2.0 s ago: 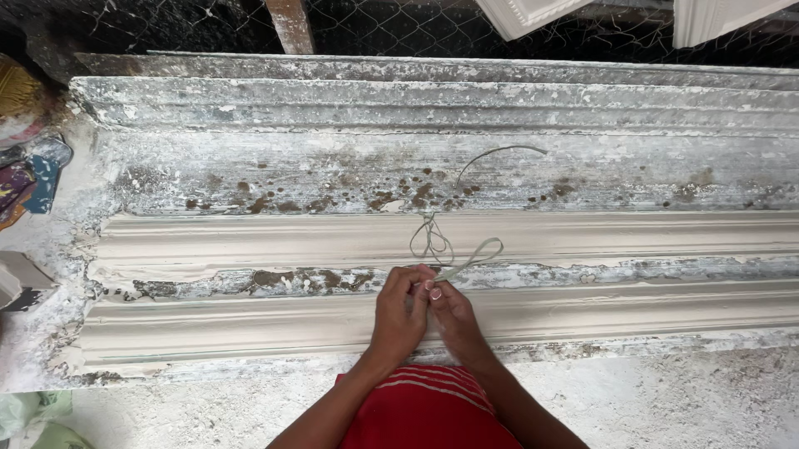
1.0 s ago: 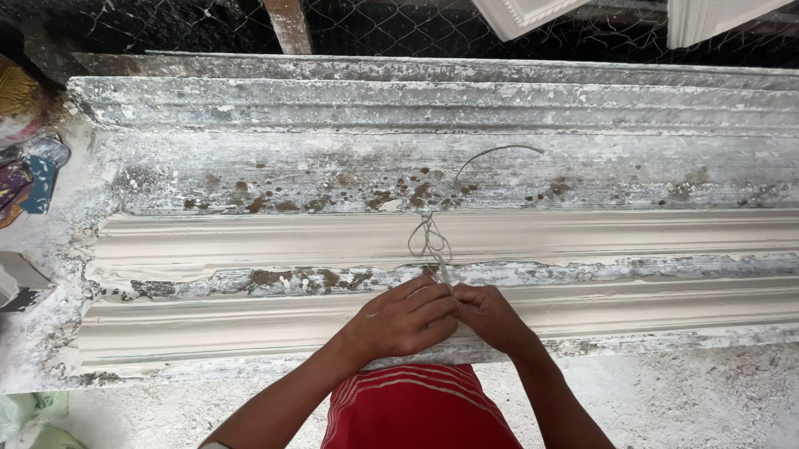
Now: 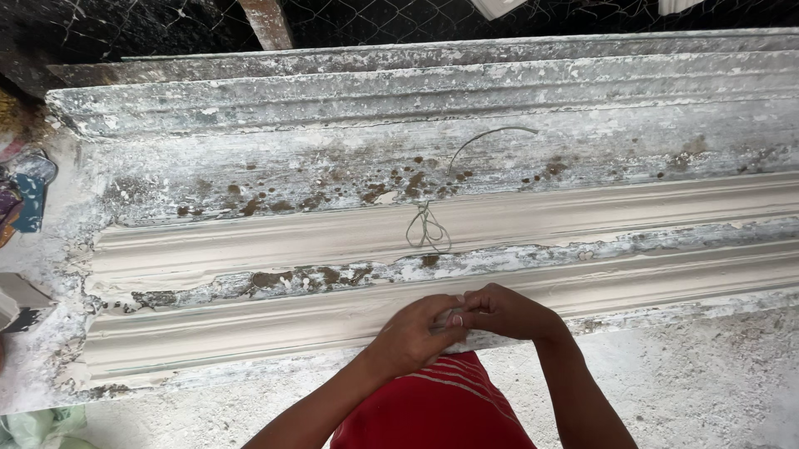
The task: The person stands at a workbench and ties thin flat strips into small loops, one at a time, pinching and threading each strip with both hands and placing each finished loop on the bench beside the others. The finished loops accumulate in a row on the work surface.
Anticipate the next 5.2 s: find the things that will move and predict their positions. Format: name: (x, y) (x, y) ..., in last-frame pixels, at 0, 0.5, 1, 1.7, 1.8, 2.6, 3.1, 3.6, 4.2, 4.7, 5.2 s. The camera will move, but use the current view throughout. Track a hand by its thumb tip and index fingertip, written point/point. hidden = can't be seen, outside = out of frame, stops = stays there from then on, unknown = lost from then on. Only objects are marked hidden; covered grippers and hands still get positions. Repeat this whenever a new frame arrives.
thin green strip loop: (443, 322) (457, 295) (482, 291) (473, 284) (471, 277) (486, 265) (482, 267) (482, 254) (474, 264) (491, 260) (493, 288)
left hand: (458, 333)/(463, 325) (451, 275)/(461, 286) (475, 284)/(476, 285) (472, 287)/(476, 290) (470, 279)/(474, 284) (491, 266)/(488, 263) (488, 272)/(484, 258) (463, 257)/(469, 265) (464, 273)/(473, 274) (480, 278)/(490, 278) (488, 314)/(501, 317)
right hand: (459, 321)/(455, 326) (467, 284)/(465, 280) (481, 293)/(492, 288) (476, 284)/(480, 275) (476, 281)/(473, 272) (494, 268)/(493, 262) (503, 252)/(500, 247) (489, 261)/(475, 259) (496, 255)/(485, 262) (508, 254)/(512, 259) (499, 256)/(498, 261)

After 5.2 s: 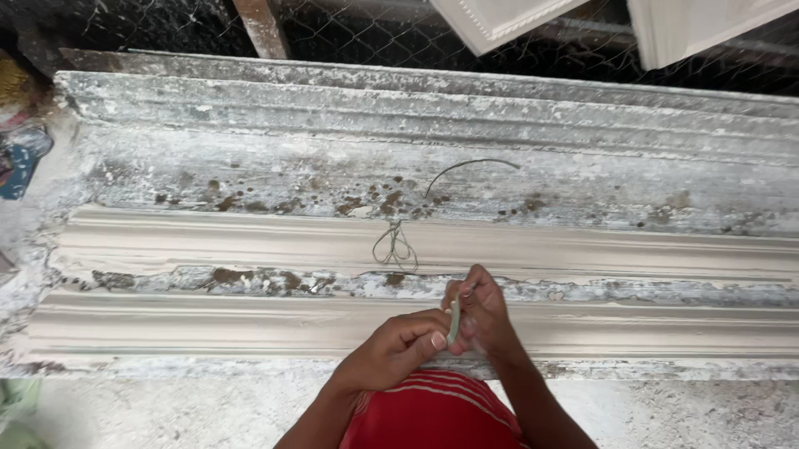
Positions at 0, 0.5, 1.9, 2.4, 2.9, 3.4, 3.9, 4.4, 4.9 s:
thin green strip loop: (454, 317) (429, 286) (438, 299) (441, 297) (414, 303) (417, 293) (377, 243) (376, 234) (376, 234)
flat green strip: (464, 162) (464, 162) (464, 162) (464, 162) (464, 162) (464, 162) (468, 162) (440, 239) (412, 264)
left hand: (439, 341)/(455, 347) (399, 282)/(414, 282) (422, 310)/(422, 313) (399, 298)/(420, 311) (404, 296)/(398, 301) (397, 309)/(396, 303) (370, 271)/(374, 259) (391, 260)/(394, 246) (416, 275)/(415, 266)
right hand: (468, 286)/(467, 292) (458, 285)/(462, 290) (455, 290)/(456, 291) (451, 283)/(454, 286) (425, 302)/(429, 303) (443, 283)/(444, 288) (432, 200)/(424, 182) (430, 219)/(431, 217) (418, 281)/(423, 278)

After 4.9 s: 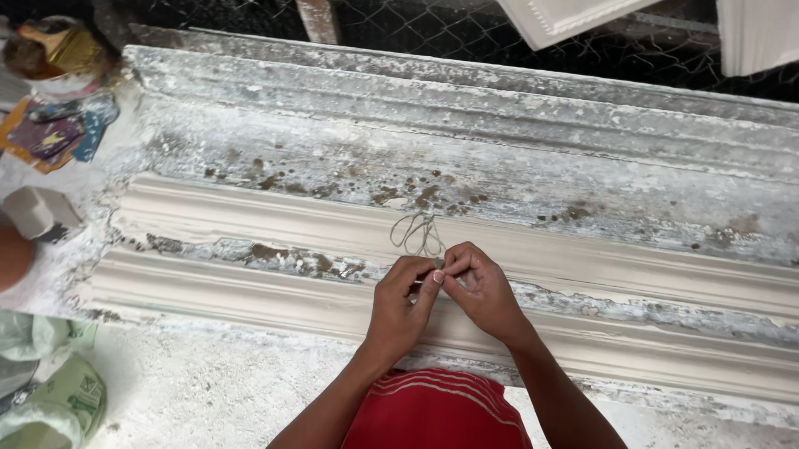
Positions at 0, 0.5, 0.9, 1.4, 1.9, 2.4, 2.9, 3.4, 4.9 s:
flat green strip: (438, 264) (392, 273) (362, 259) (347, 275) (327, 304) (335, 269) (341, 267) (342, 262) (352, 266)
left hand: (441, 275)/(442, 264) (395, 280)/(403, 276) (373, 272)/(372, 270) (370, 285)/(360, 285) (346, 284)/(349, 282) (342, 272)/(337, 261) (344, 270)/(342, 250) (344, 271)/(345, 260) (354, 274)/(361, 266)
right hand: (443, 279)/(449, 276) (409, 282)/(409, 277) (383, 280)/(380, 264) (372, 295)/(371, 277) (367, 272)/(363, 257) (359, 269)/(362, 256) (359, 268)/(360, 258) (358, 269)/(365, 266) (376, 277)/(374, 266)

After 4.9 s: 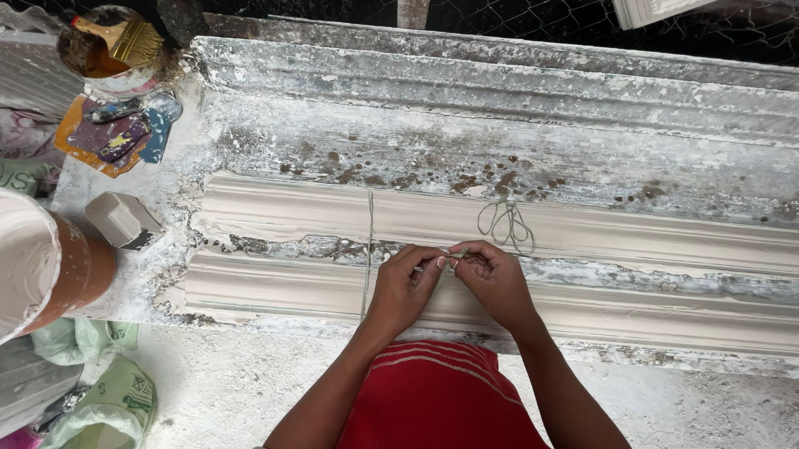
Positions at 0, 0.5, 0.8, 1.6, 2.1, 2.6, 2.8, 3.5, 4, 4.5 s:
flat green strip: (449, 257) (453, 258) (449, 262) (447, 267) (486, 291) (517, 299) (463, 291) (451, 280) (447, 267) (623, 340)
thin green strand: hidden hidden hidden hidden (408, 251) (398, 253) (395, 240) stops
left hand: (444, 263)/(446, 255) (444, 266)/(443, 257) (443, 267)/(443, 257) (441, 263)/(439, 255) (394, 229)/(400, 233) (375, 193)/(376, 171) (412, 221)/(413, 207) (447, 262)/(445, 254) (446, 264)/(443, 256) (375, 215)/(374, 217)
right hand: (457, 265)/(451, 253) (447, 268)/(454, 251) (450, 261)/(450, 252) (449, 262)/(450, 258) (516, 295)/(510, 307) (556, 254)/(545, 252) (473, 259)/(468, 249) (454, 261)/(455, 257) (450, 263)/(455, 256) (766, 375)/(751, 371)

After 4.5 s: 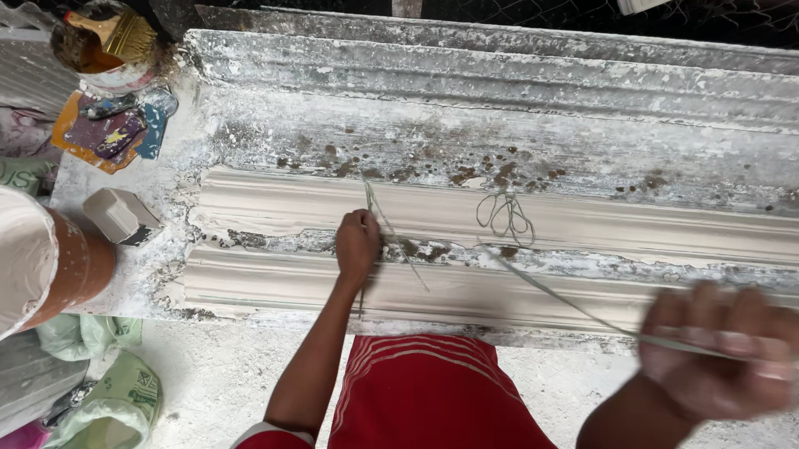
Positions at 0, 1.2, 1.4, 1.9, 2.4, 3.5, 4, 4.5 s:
flat green strip: (624, 331) (448, 259) (450, 258) (454, 259) (463, 288) (518, 242) (491, 271) (514, 286)
left hand: (374, 209)/(373, 211) (427, 259)/(446, 274) (444, 279)/(450, 300) (449, 281)/(452, 306) (450, 299)/(465, 285) (507, 275)/(509, 265) (518, 314)/(526, 313) (503, 294)/(512, 293)
right hand: (769, 365)/(753, 360) (458, 247)/(440, 255) (462, 243)/(436, 247) (461, 250)/(439, 253) (468, 290)/(463, 298) (507, 246)/(489, 246) (501, 305)/(495, 308) (507, 287)/(506, 288)

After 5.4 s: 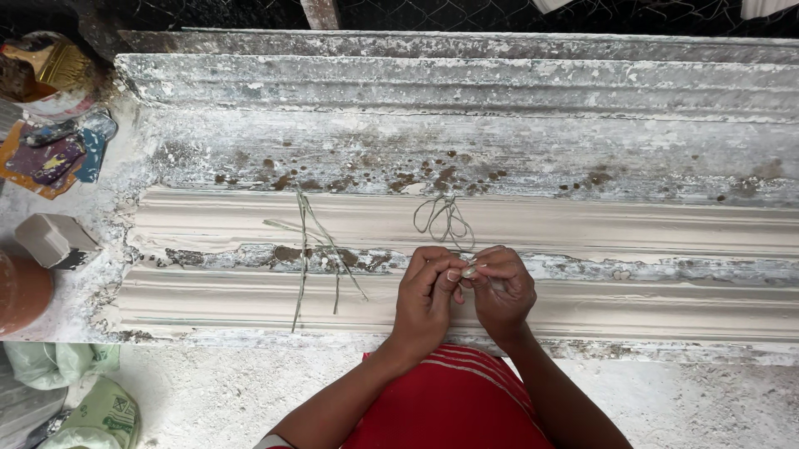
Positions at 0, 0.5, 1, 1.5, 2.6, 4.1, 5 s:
flat green strip: (467, 272) (461, 270) (460, 265) (460, 277) (473, 276) (463, 276) (450, 285)
left hand: (459, 271)/(467, 264) (458, 273)/(465, 272) (459, 273)/(460, 270) (469, 279)/(470, 269) (455, 280)/(451, 302) (442, 295)/(461, 305) (429, 292)/(443, 303)
right hand: (470, 273)/(480, 269) (467, 266)/(466, 259) (465, 267)/(465, 260) (479, 267)/(477, 262) (497, 273)/(495, 289) (487, 258)/(488, 256) (471, 268)/(474, 270)

